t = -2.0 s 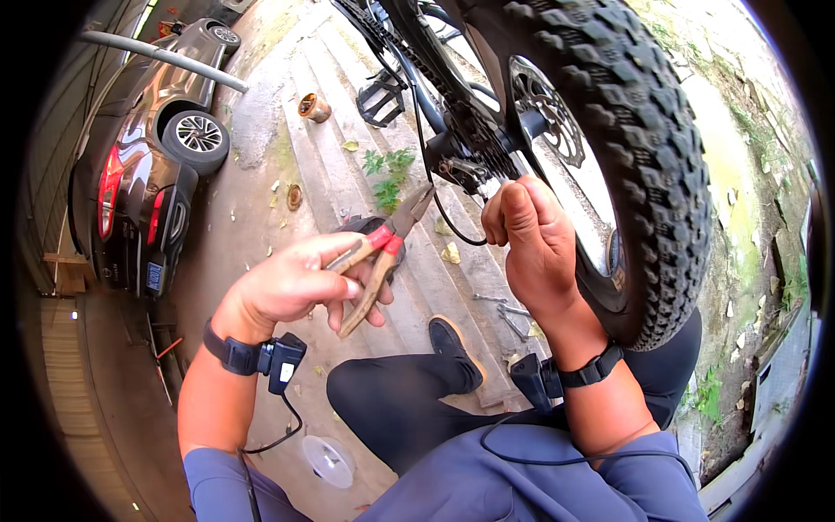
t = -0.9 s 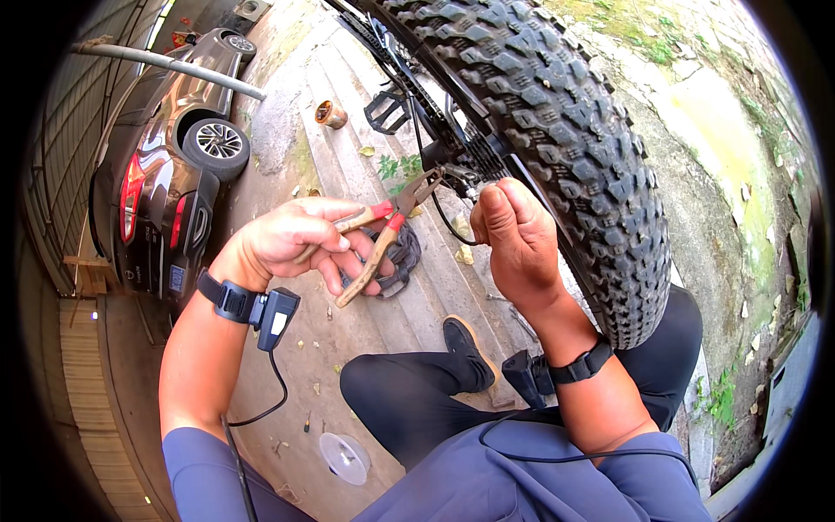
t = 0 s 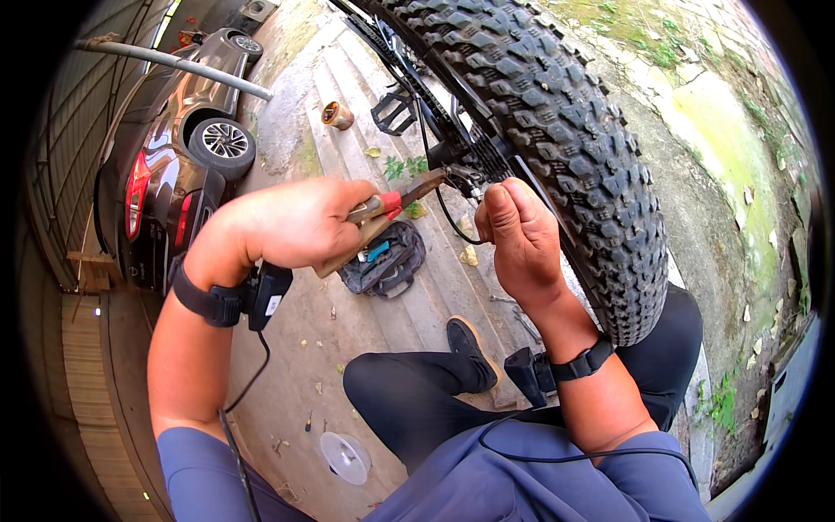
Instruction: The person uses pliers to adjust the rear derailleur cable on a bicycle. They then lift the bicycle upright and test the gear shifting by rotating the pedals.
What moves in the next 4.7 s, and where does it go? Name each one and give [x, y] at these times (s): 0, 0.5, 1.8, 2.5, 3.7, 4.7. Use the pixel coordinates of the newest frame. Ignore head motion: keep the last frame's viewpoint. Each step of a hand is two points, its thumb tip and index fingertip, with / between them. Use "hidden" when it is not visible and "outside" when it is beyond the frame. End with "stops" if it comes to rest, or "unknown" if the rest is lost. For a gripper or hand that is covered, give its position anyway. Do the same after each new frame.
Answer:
red-handled pliers: [389, 206] [331, 239] [447, 221] [416, 197] [451, 224] [399, 179]
left hand: [352, 238]/[364, 229] [347, 290]/[372, 248] [466, 257]/[420, 219] [409, 218]/[401, 181] [470, 257]/[430, 220] [377, 190]/[381, 156]

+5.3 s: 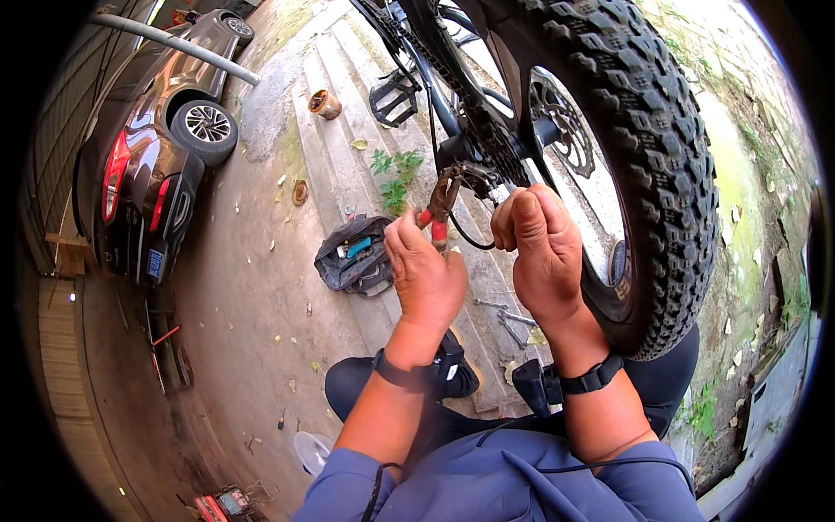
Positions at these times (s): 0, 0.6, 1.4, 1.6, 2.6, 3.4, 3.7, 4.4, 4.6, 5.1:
red-handled pliers: [434, 219] [442, 221] [402, 183] [419, 215] [450, 221] [405, 210] [425, 220] [453, 220] [450, 218] [414, 181]
left hand: [440, 251]/[414, 209] [452, 249]/[424, 213] [385, 196]/[386, 159] [422, 244]/[404, 202] [463, 249]/[433, 214] [401, 229]/[388, 191] [432, 248]/[408, 210] [466, 246]/[435, 211] [459, 244]/[432, 210] [404, 192]/[401, 156]

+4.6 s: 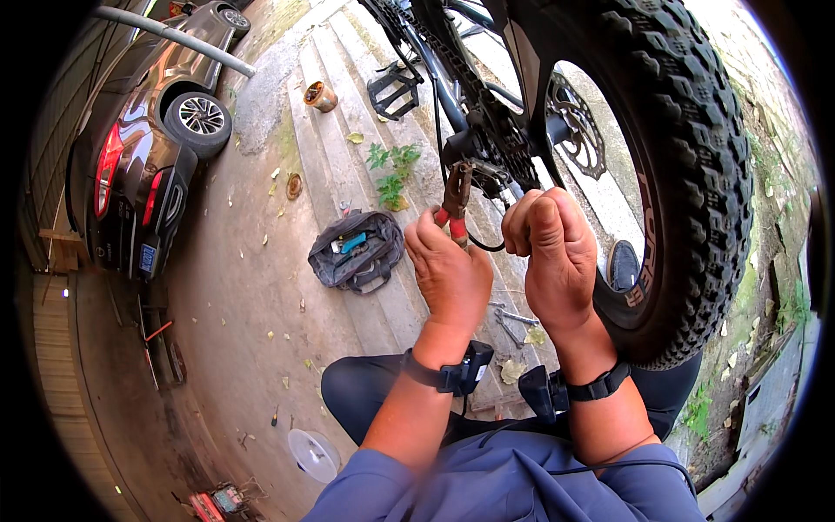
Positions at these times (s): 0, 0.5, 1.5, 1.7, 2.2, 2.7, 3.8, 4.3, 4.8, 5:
red-handled pliers: [451, 217] [414, 178] [460, 222] [454, 219] [421, 184] [412, 161] [458, 221] stops
left hand: [460, 243]/[433, 208] [403, 189]/[401, 151] [481, 254]/[441, 217] [470, 251]/[436, 213] [416, 204]/[412, 160] [399, 172]/[406, 132] [477, 254]/[437, 210] [488, 267]/[444, 220] [490, 261]/[449, 219] [497, 265]/[456, 224]
right hand: [542, 199]/[525, 233] [539, 201]/[522, 235] [543, 198]/[525, 232] [544, 198]/[526, 232] [539, 204]/[521, 235] [540, 202]/[521, 232] [545, 198]/[527, 235] [535, 202]/[522, 233] [517, 201]/[507, 231] [520, 200]/[506, 228]

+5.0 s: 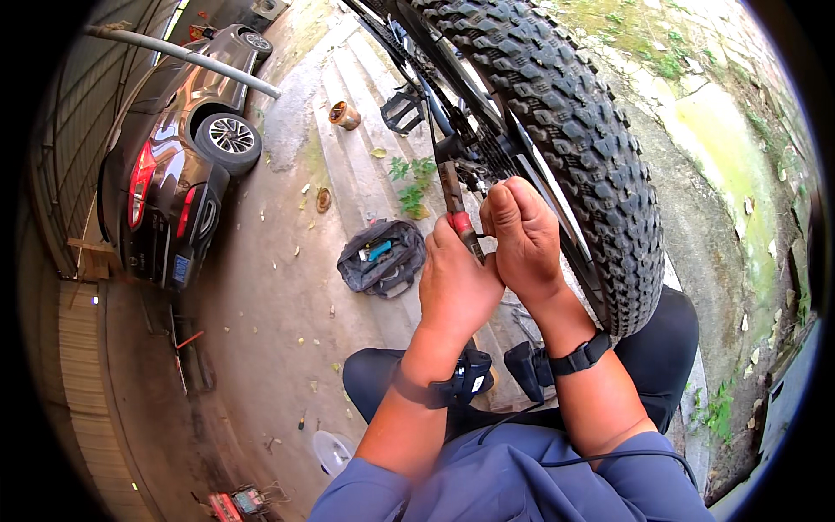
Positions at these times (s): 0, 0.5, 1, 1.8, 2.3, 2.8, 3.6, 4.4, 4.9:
red-handled pliers: [458, 219] [459, 219] [449, 217] [436, 206] [440, 214] [430, 229] [433, 229] [448, 208] [448, 205]
left hand: [491, 253]/[454, 218] [490, 251]/[455, 222] [460, 242]/[442, 203] [438, 227]/[424, 186] [451, 244]/[423, 198] [445, 258]/[437, 230] [450, 259]/[429, 220] [453, 234]/[422, 196] [447, 228]/[424, 191]
right hand: [495, 189]/[489, 215] [496, 188]/[488, 216] [500, 194]/[490, 214] [503, 192]/[497, 224] [495, 197]/[494, 221] [504, 193]/[487, 212] [534, 170]/[494, 209] [539, 177]/[509, 214] [538, 177]/[510, 214]

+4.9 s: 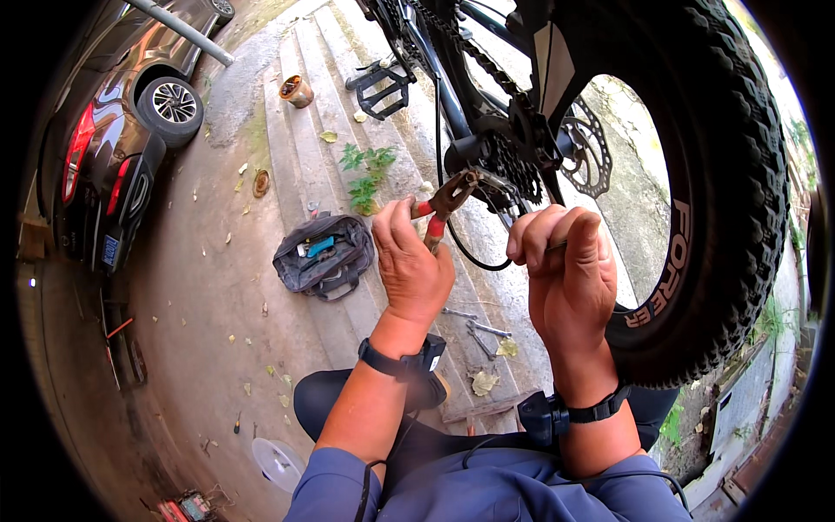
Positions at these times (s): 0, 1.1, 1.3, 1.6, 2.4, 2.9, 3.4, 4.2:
red-handled pliers: [433, 215] [431, 218] [432, 219] [426, 214] [410, 159] [418, 135] [406, 151] [421, 211]
left hand: [426, 241]/[408, 196] [422, 243]/[404, 199] [432, 246]/[406, 205] [415, 236]/[400, 192] [373, 154]/[397, 120] [384, 107]/[413, 87] [364, 136]/[395, 101] [408, 238]/[392, 190]
right hand: [596, 218]/[548, 253] [592, 229]/[556, 261] [591, 229]/[552, 263] [586, 236]/[553, 268] [584, 237]/[550, 271] [584, 241]/[551, 272] [582, 240]/[552, 272] [576, 232]/[548, 269]

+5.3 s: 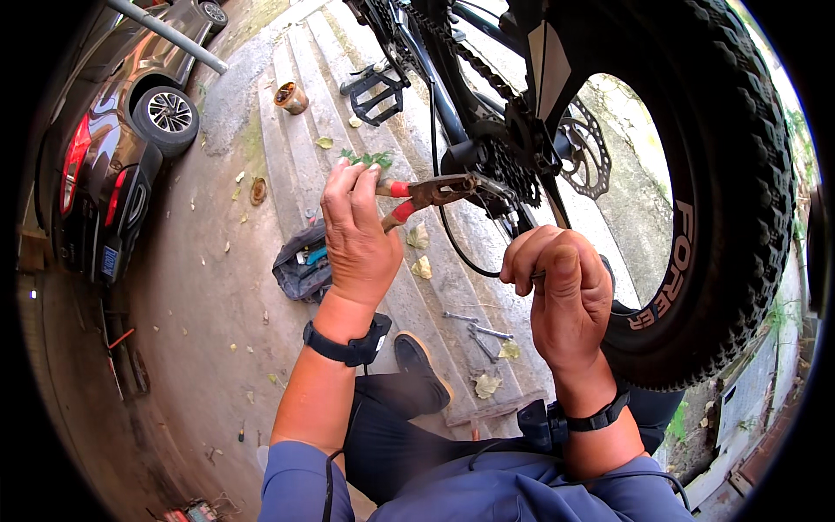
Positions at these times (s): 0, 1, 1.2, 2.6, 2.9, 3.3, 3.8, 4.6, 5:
red-handled pliers: [404, 198] [437, 293] [443, 287] [425, 283] [435, 270] [433, 267] [427, 259] [418, 264] [409, 283]
left hand: [375, 216]/[375, 167] [447, 337]/[466, 306] [453, 327]/[466, 302] [356, 353]/[454, 321] [369, 320]/[453, 318] [367, 319]/[458, 319] [373, 288]/[459, 302] [374, 311]/[438, 317] [372, 325]/[419, 337]
right hand: [569, 250]/[539, 285] [517, 272]/[523, 287] [485, 325]/[503, 314] [425, 259]/[386, 292] [438, 243]/[399, 276] [436, 237]/[392, 271] [426, 238]/[380, 273] [404, 229]/[376, 262] [403, 242]/[381, 268]

